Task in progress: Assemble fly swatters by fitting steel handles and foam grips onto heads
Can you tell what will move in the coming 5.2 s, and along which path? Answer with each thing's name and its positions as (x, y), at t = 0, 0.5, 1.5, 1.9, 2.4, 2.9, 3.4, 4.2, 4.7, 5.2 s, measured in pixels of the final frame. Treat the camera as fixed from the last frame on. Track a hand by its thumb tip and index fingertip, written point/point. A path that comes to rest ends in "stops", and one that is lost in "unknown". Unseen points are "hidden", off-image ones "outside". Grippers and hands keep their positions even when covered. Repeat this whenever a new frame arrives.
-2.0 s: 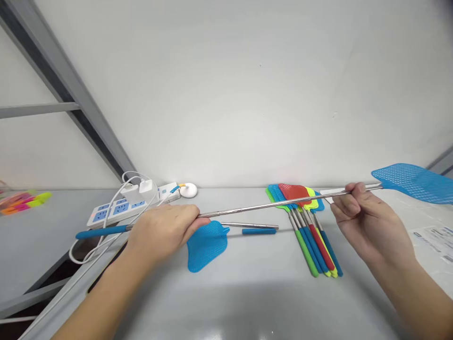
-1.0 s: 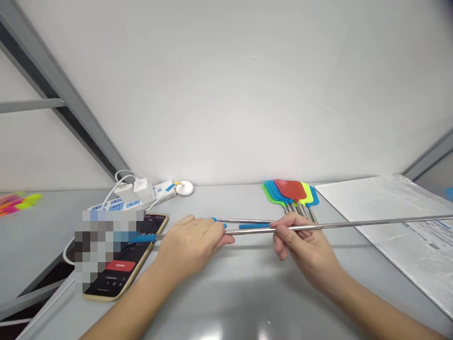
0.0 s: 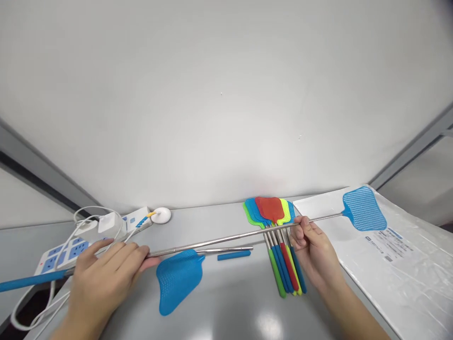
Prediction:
blue telescopic fly swatter: (216, 241) (263, 227) (289, 300) (289, 303) (288, 321) outside outside (312, 337) (304, 330) outside
left hand: (157, 252)/(147, 258) (115, 266)/(118, 260) (172, 301)/(170, 314) (172, 304)/(172, 319) (156, 330)/outside outside outside (134, 320)/outside (142, 321)/outside (145, 302)/(131, 327)
right hand: (301, 215)/(294, 219) (325, 206)/(322, 210) (232, 302)/(219, 316) (243, 310)/(222, 321) (241, 321)/(226, 336) outside outside (236, 339)/(231, 330) outside/(216, 336) outside/(249, 333)

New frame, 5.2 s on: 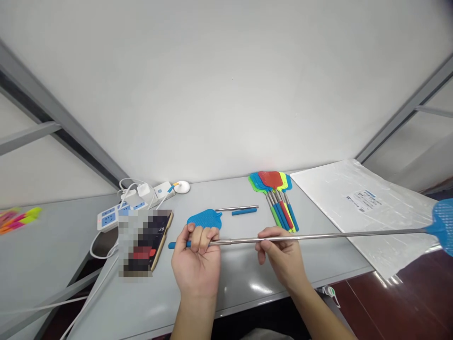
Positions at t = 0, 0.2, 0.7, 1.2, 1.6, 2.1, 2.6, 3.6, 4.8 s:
blue telescopic fly swatter: (315, 236) (312, 238) (302, 258) (299, 233) (301, 245) (286, 236) (263, 230) (293, 226) (276, 196)
left hand: (190, 227)/(187, 236) (187, 229)/(184, 237) (200, 234)/(202, 244) (196, 228)/(194, 233) (207, 224)/(208, 231) (206, 225)/(209, 228) (201, 228)/(201, 229) (264, 249)/(268, 259) (276, 198)/(276, 207)
right hand: (259, 241)/(259, 238) (261, 242)/(262, 240) (232, 261)/(237, 259) (276, 237)/(274, 234) (256, 245)/(258, 243) (265, 237)/(263, 237) (275, 234)/(264, 221) (313, 205)/(310, 210) (296, 216)/(293, 211)

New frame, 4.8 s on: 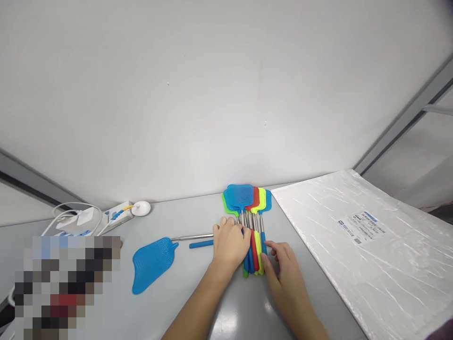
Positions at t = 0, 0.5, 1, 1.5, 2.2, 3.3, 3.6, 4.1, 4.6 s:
telescopic steel handle: (195, 237) (195, 237) (195, 237) (195, 237) (195, 237) (195, 237) (195, 237) (195, 237) (188, 247)
blue foam grip: (202, 244) (202, 244) (202, 244) (202, 244) (202, 244) (202, 244) (202, 244) (204, 250) (130, 319)
left hand: (245, 227)/(246, 238) (248, 225)/(244, 236) (244, 243)/(241, 256) (236, 241)/(237, 250) (246, 240)/(243, 237) (243, 235)/(243, 237) (228, 235)/(228, 237) (193, 259)/(195, 255) (104, 323)/(121, 312)
right hand: (266, 256)/(264, 246) (267, 253)/(265, 244) (268, 251)/(267, 244) (269, 251)/(268, 244) (267, 251)/(266, 243) (257, 255)/(259, 235) (258, 256)/(260, 235) (221, 267)/(217, 260) (200, 246)/(202, 248)

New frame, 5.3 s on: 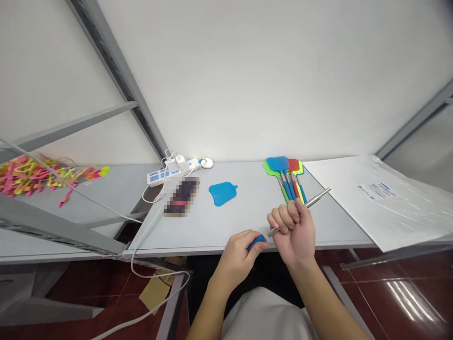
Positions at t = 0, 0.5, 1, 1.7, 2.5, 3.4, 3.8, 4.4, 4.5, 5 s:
blue mesh swatter head: (222, 193) (222, 193) (222, 193) (222, 193) (223, 194) (273, 197) (275, 195) (275, 192) (275, 192) (292, 192)
telescopic steel handle: (300, 212) (318, 270) (277, 289) (263, 285) (206, 221) (223, 193) (243, 200) (244, 201) (244, 201) (256, 197)
blue foam grip: (255, 243) (280, 291) (242, 295) (235, 299) (195, 237) (217, 204) (234, 208) (235, 208) (234, 208) (243, 204)
left hand: (268, 241)/(268, 247) (257, 250)/(268, 258) (221, 236)/(227, 240) (177, 244)/(234, 248) (209, 227)/(214, 232) (224, 202)/(228, 211) (239, 208)/(238, 211) (240, 207)/(240, 212) (240, 207)/(241, 213) (253, 203)/(253, 217)
right hand: (298, 198)/(297, 222) (287, 252)/(278, 268) (283, 281)/(276, 276) (264, 277)/(273, 291) (223, 206)/(227, 180) (268, 192)/(269, 198) (269, 188)/(266, 193) (268, 188)/(266, 195) (269, 189)/(266, 197) (280, 189)/(281, 203)

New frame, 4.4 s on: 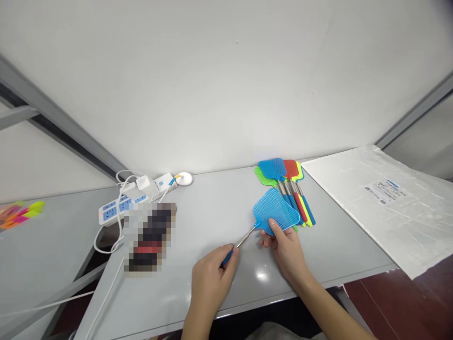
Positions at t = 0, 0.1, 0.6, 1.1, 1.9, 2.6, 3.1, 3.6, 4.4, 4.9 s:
blue mesh swatter head: (275, 212) (275, 212) (301, 216) (331, 213) (438, 214) (418, 242) (412, 225) outside outside hidden
telescopic steel handle: (239, 244) (239, 244) (257, 253) (282, 247) (291, 230) (284, 251) (288, 246) (276, 252) (290, 257) (340, 315)
blue foam grip: (227, 259) (226, 259) (238, 267) (228, 258) (213, 243) (190, 269) (161, 283) outside (116, 312) outside
left hand: (235, 251)/(235, 252) (235, 252)/(236, 253) (253, 256)/(255, 273) (277, 251)/(281, 263) (253, 235)/(259, 236) (240, 246)/(249, 265) (198, 253)/(206, 284) (96, 278)/(112, 312) (204, 261)/(216, 280) outside
right hand: (270, 220)/(267, 228) (271, 222)/(268, 231) (289, 231)/(292, 250) (292, 230)/(291, 237) (357, 210)/(359, 232) (272, 237)/(282, 266) (316, 220)/(333, 246) (369, 200)/(391, 228) (320, 235)/(320, 260) (361, 294)/(354, 294)

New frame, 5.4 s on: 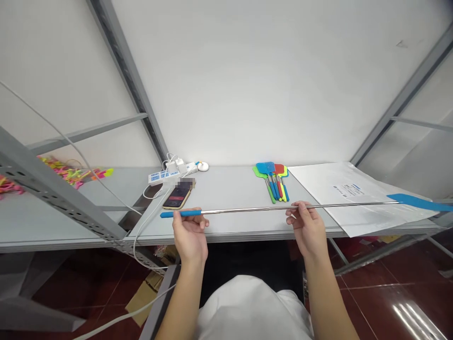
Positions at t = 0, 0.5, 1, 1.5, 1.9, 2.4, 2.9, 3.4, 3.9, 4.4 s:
blue mesh swatter head: (421, 202) (379, 205) (350, 202) (330, 202) (333, 204) (337, 206) (340, 225) (332, 231) (311, 207) (291, 212)
telescopic steel handle: (280, 209) (286, 211) (267, 212) (265, 216) (276, 219) (275, 217) (282, 225) (276, 228) (248, 216) (249, 215)
blue foam grip: (180, 213) (188, 213) (194, 215) (206, 220) (201, 216) (201, 216) (225, 217) (224, 219) (202, 216) (225, 217)
left hand: (176, 211)/(193, 211) (183, 212)/(189, 212) (191, 213)/(196, 212) (203, 220)/(208, 217) (196, 213)/(202, 210) (198, 215)/(204, 213) (224, 215)/(226, 214) (222, 217)/(226, 216) (201, 215)/(204, 212) (220, 214)/(222, 213)
right hand: (301, 204)/(297, 204) (292, 209)/(289, 205) (280, 210)/(272, 208) (268, 214)/(261, 214) (261, 217)/(257, 214) (271, 221)/(273, 219) (259, 227)/(261, 223) (256, 228)/(258, 225) (295, 212)/(288, 214) (288, 212)/(281, 210)

